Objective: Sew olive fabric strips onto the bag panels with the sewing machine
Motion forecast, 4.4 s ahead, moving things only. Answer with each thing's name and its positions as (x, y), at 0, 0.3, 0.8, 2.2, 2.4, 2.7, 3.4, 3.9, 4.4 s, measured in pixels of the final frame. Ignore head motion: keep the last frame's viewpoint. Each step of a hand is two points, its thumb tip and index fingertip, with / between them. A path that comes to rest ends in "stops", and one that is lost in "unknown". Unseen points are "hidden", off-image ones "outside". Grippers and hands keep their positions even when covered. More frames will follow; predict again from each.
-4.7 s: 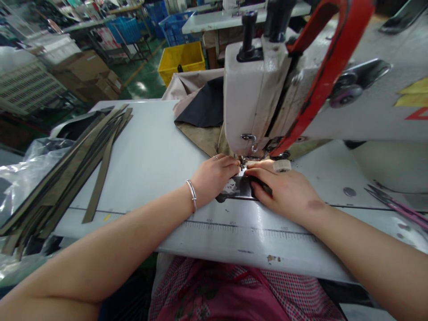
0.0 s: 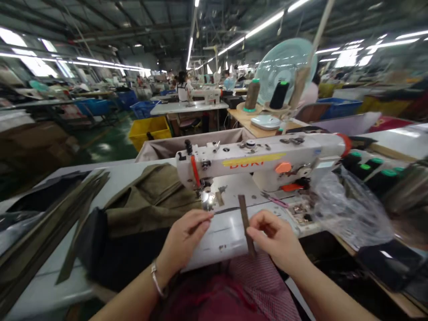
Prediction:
olive and black bag panel: (137, 223) (137, 223) (148, 226) (157, 211) stops
short olive fabric strip: (247, 226) (212, 252) (218, 219) hidden hidden hidden hidden hidden hidden
left hand: (205, 222)/(212, 217) (203, 221)/(212, 220) (190, 203)/(193, 205) (196, 203)/(200, 201) stops
right hand: (254, 224)/(259, 227) (212, 250)/(221, 253) (210, 224)/(214, 226) (210, 203)/(213, 205) (210, 203)/(212, 205) (210, 203)/(211, 204) (211, 202)/(207, 204) (211, 205)/(208, 206) (210, 204)/(204, 202)

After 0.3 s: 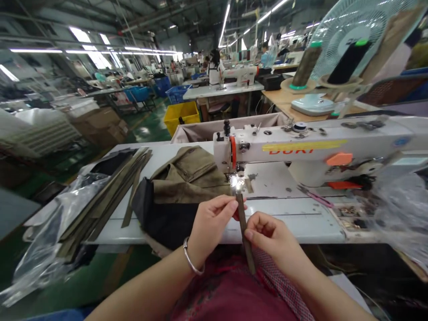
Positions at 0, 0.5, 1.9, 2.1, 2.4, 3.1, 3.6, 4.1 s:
olive and black bag panel: (179, 192) (185, 198) (191, 187) stops
short olive fabric strip: (245, 232) (248, 204) hidden hidden hidden hidden hidden hidden
left hand: (238, 202)/(245, 203) (221, 184)/(224, 186) (225, 185)/(229, 184) stops
right hand: (245, 230)/(252, 236) (240, 207)/(243, 210) (239, 188)/(241, 190) (239, 188)/(241, 190) (238, 188)/(239, 189) (240, 187)/(235, 188) (240, 190)/(235, 190) (239, 189)/(232, 186)

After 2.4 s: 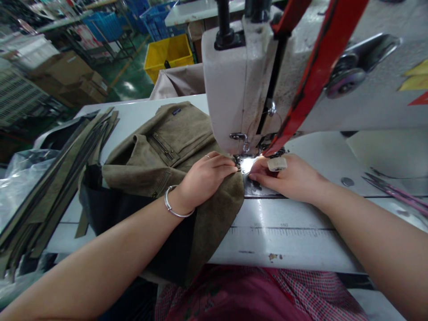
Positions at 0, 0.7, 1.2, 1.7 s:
right hand: (254, 176)/(253, 176) (256, 175)/(248, 174) (255, 178)/(247, 176) (254, 178)/(242, 170)

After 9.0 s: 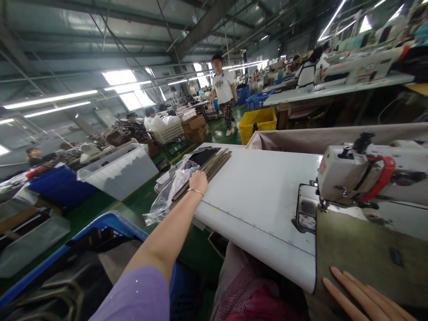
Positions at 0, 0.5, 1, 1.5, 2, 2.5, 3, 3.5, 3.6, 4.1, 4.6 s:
olive and black bag panel: hidden hidden (395, 264) (395, 264) outside outside outside outside outside outside outside
long olive fabric strip: hidden hidden (250, 197) (312, 289) (349, 308) (343, 296) (343, 292) (345, 290) (346, 291) (352, 295) (349, 297)
left hand: (215, 181)/(211, 176) (204, 180)/(200, 177) (250, 203)/(249, 207) (294, 242)/(311, 223) (314, 235)/(330, 230) (313, 236)/(332, 230) (315, 234)/(330, 229) (317, 231)/(331, 226) (318, 231)/(331, 225) (319, 231)/(332, 225) (322, 231)/(333, 225)

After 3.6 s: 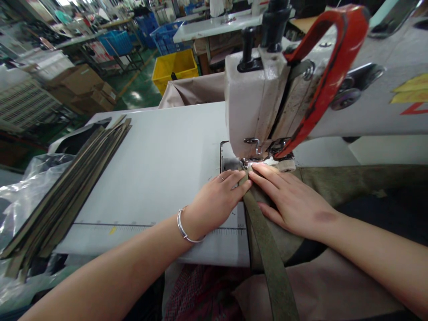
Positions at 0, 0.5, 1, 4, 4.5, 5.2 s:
olive and black bag panel: (341, 214) (343, 215) (341, 213) (365, 306) outside outside
long olive fabric strip: (269, 251) (274, 252) (272, 253) (245, 295) outside outside
left hand: (242, 195)/(252, 183) (243, 195)/(253, 183) (245, 193)/(253, 181) (269, 282)/(268, 271) outside/(291, 302) (254, 293)/(247, 255)
right hand: (258, 204)/(250, 175) (259, 201)/(251, 174) (257, 199)/(251, 173) (287, 283)/(285, 285) (335, 291)/(304, 264) outside

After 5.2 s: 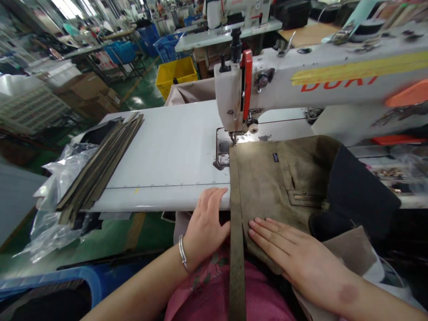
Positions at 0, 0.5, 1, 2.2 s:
olive and black bag panel: (308, 201) (306, 198) (305, 198) (298, 178)
long olive fabric strip: (237, 236) (222, 164) (224, 160) (243, 211)
left hand: (238, 219)/(235, 198) (236, 182)/(241, 189) (238, 178)/(230, 195) (236, 188)/(244, 178)
right hand: (277, 252)/(251, 237) (283, 254)/(252, 235) (288, 256)/(252, 235) (280, 224)/(247, 212)

